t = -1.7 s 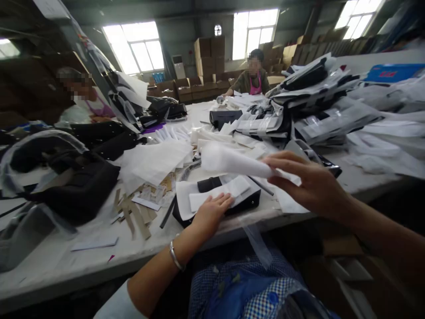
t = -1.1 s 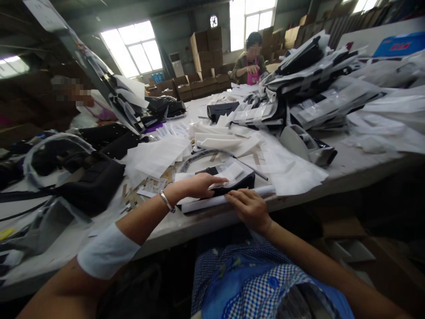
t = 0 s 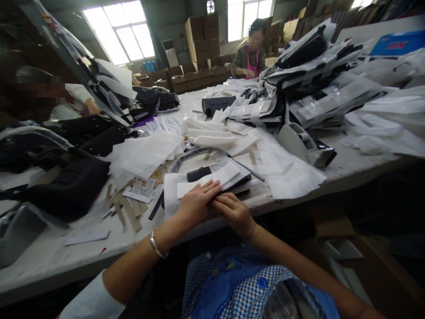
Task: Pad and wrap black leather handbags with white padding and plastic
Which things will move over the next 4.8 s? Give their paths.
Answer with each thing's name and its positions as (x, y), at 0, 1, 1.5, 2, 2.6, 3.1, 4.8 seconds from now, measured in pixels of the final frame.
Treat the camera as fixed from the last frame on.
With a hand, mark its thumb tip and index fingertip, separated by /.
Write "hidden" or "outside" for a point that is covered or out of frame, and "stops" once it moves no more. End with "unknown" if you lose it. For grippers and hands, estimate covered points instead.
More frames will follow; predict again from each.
clear plastic strip: hidden (247, 230) (245, 228) (226, 174) (222, 176) (223, 177) hidden
right hand: (221, 207)/(210, 202) (250, 226)/(239, 223) (248, 220)/(236, 218) (229, 178)/(224, 180) (224, 180)/(229, 180) (223, 178)/(227, 178) (352, 135)/(341, 141)

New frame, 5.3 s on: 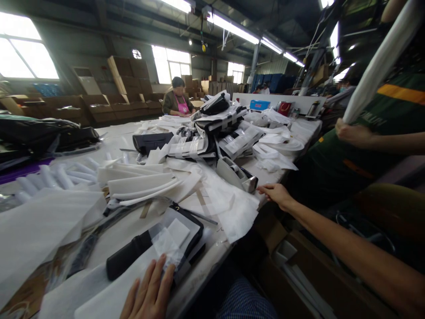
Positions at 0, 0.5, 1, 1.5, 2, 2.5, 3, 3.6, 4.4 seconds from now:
black leather handbag with white padding: (147, 261) (147, 261) (147, 261) (147, 261) (147, 261) (147, 261) (147, 261) (138, 275) (145, 265)
clear plastic strip: hidden hidden (165, 248) (169, 246) (169, 246) (169, 246) (169, 246) (169, 246) (165, 239)
piece of clear tape: (259, 188) (261, 187) (170, 245) (166, 245) hidden hidden hidden hidden hidden
right hand: (257, 187)/(260, 192) (268, 190)/(261, 191) (173, 245)/(183, 238) (164, 243)/(164, 230) (156, 235)/(163, 224) (158, 245)/(154, 235) (181, 268)/(165, 249) (181, 265)/(166, 251) outside

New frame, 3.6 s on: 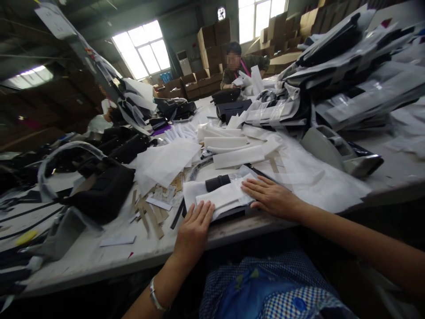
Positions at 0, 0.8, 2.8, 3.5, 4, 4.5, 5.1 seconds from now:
black leather handbag with white padding: (220, 197) (225, 194) hidden hidden (211, 177) stops
clear plastic strip: (243, 189) (240, 183) hidden hidden (218, 166) stops
clear plastic strip: hidden hidden (289, 170) (288, 175) (270, 184) (247, 230) (239, 204)
right hand: (252, 203)/(241, 190) (239, 237)/(240, 223) (308, 173)/(301, 160) (303, 183)/(295, 173) (275, 182)/(263, 184) (266, 225)/(254, 210) (254, 206)/(240, 213)

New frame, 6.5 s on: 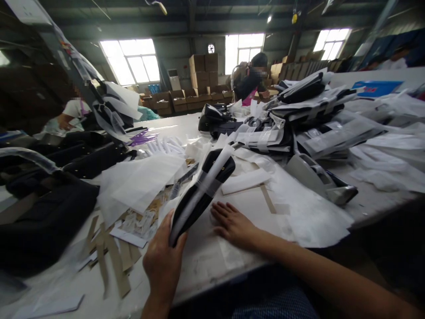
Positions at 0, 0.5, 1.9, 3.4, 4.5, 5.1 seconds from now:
black leather handbag with white padding: (201, 192) (218, 196) (226, 231) (225, 232) (236, 234) (235, 231)
clear plastic strip: (208, 183) (228, 190) (248, 223) hidden (253, 229) (253, 222)
clear plastic strip: (230, 248) (229, 259) (215, 164) (213, 228) (224, 253) (237, 317)
left hand: (179, 229)/(169, 212) (192, 231)/(186, 213) (204, 264)/(215, 247) (209, 266)/(217, 249) (215, 265)/(216, 249) (221, 274)/(217, 251)
right hand: (214, 232)/(210, 211) (222, 241)/(213, 227) (219, 161)/(212, 153) (224, 234)/(215, 237) (240, 288)/(228, 282) (232, 264)/(227, 265)

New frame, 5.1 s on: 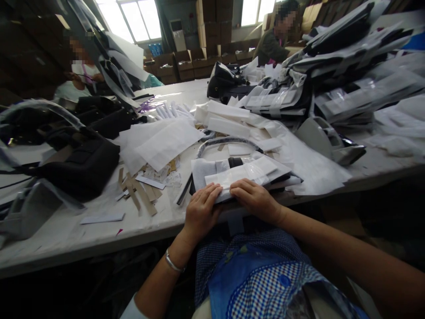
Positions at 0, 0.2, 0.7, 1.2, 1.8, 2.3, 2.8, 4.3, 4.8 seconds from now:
clear plastic strip: (234, 217) (234, 217) (234, 217) (241, 228) (230, 215) (222, 180) (221, 170) hidden hidden
piece of clear tape: hidden hidden hidden hidden hidden hidden hidden (384, 129) (360, 164)
left hand: (225, 204)/(223, 188) (225, 201)/(225, 188) (220, 200)/(229, 189) (219, 199)/(229, 189) (222, 199)/(230, 188) (217, 199)/(224, 191) (216, 197)/(224, 190) unknown
right hand: (235, 196)/(231, 197) (233, 195)/(230, 196) (249, 221)/(235, 219) (241, 225)/(232, 223) (237, 217)/(227, 214) (229, 183)/(226, 185) (225, 181)/(229, 178) (405, 112)/(379, 128) (363, 158)/(358, 165)

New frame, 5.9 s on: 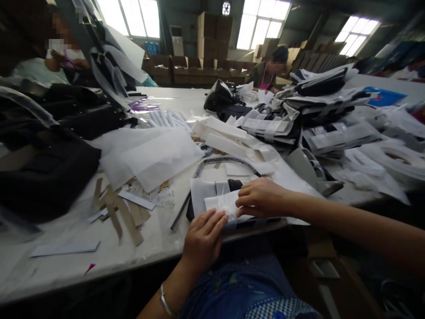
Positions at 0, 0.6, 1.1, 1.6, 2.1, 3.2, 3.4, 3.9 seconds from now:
black leather handbag with white padding: (232, 204) (232, 204) (232, 204) (232, 204) (232, 204) (220, 190) (218, 185) (241, 198)
clear plastic strip: (256, 199) (256, 199) (256, 199) hidden hidden (245, 174) (241, 169) hidden
clear plastic strip: (226, 202) (225, 206) (225, 206) (225, 206) (225, 206) (226, 196) (228, 189) hidden
left hand: (219, 229)/(229, 216) (216, 231)/(228, 219) (216, 233)/(228, 219) (216, 235)/(228, 223) (214, 234)/(228, 220) (192, 202)/(171, 179) (193, 213)/(181, 194) (214, 145)/(212, 145)
right hand: (238, 213)/(244, 212) (227, 211)/(227, 197) (219, 188)/(217, 177) (219, 202)/(214, 181) (216, 205)/(212, 181) (259, 165)/(264, 143) (262, 155)/(258, 141) (292, 125)/(250, 133)

